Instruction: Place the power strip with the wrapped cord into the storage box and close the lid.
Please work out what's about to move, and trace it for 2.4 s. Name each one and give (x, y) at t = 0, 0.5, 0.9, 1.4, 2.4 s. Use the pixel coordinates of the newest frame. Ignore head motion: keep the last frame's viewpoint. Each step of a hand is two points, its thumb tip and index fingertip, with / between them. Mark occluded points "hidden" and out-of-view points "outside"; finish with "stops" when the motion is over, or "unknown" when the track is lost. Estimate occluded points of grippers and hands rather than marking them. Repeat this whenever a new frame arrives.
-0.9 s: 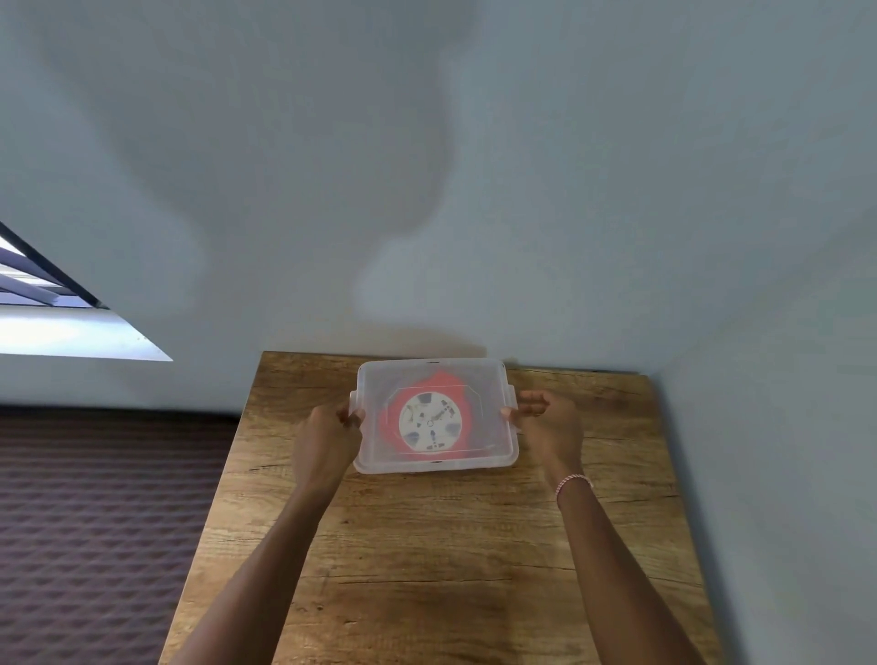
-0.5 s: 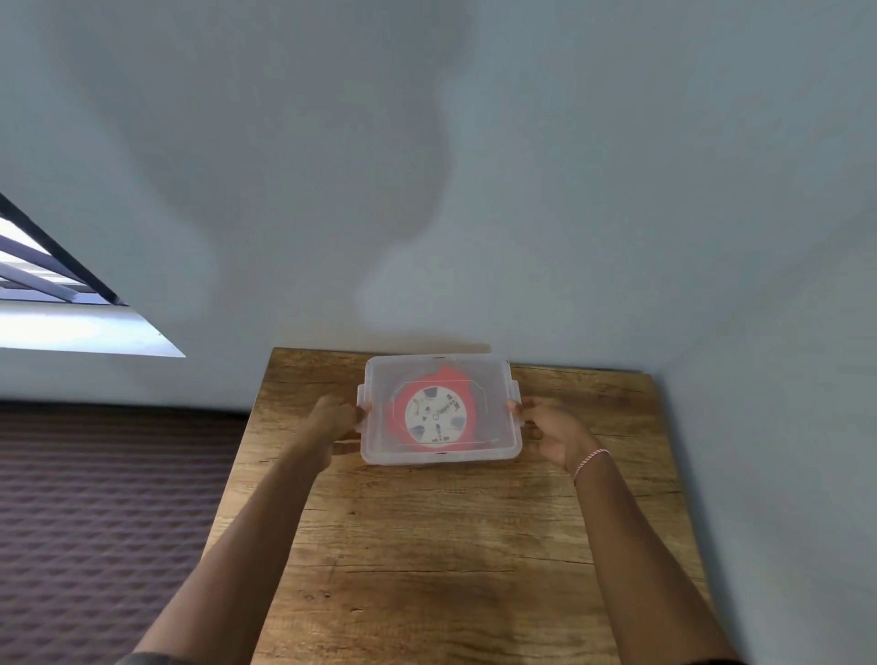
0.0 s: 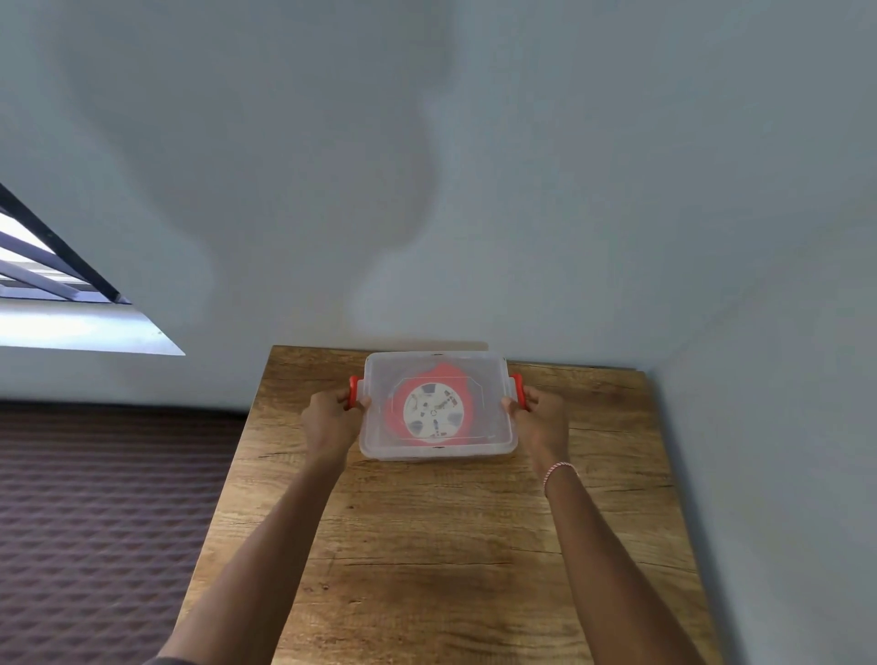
clear plastic storage box with lid and red latches: (437, 404) (439, 407) (442, 429) (443, 427) (448, 379)
left hand: (359, 407)/(366, 408) (359, 407)/(370, 418) (368, 419)/(365, 408) (420, 515)/(406, 458) (444, 444)/(423, 388)
right hand: (503, 401)/(511, 386) (509, 405)/(507, 417) (512, 434)/(522, 415) (454, 524)/(477, 467) (466, 457)/(481, 395)

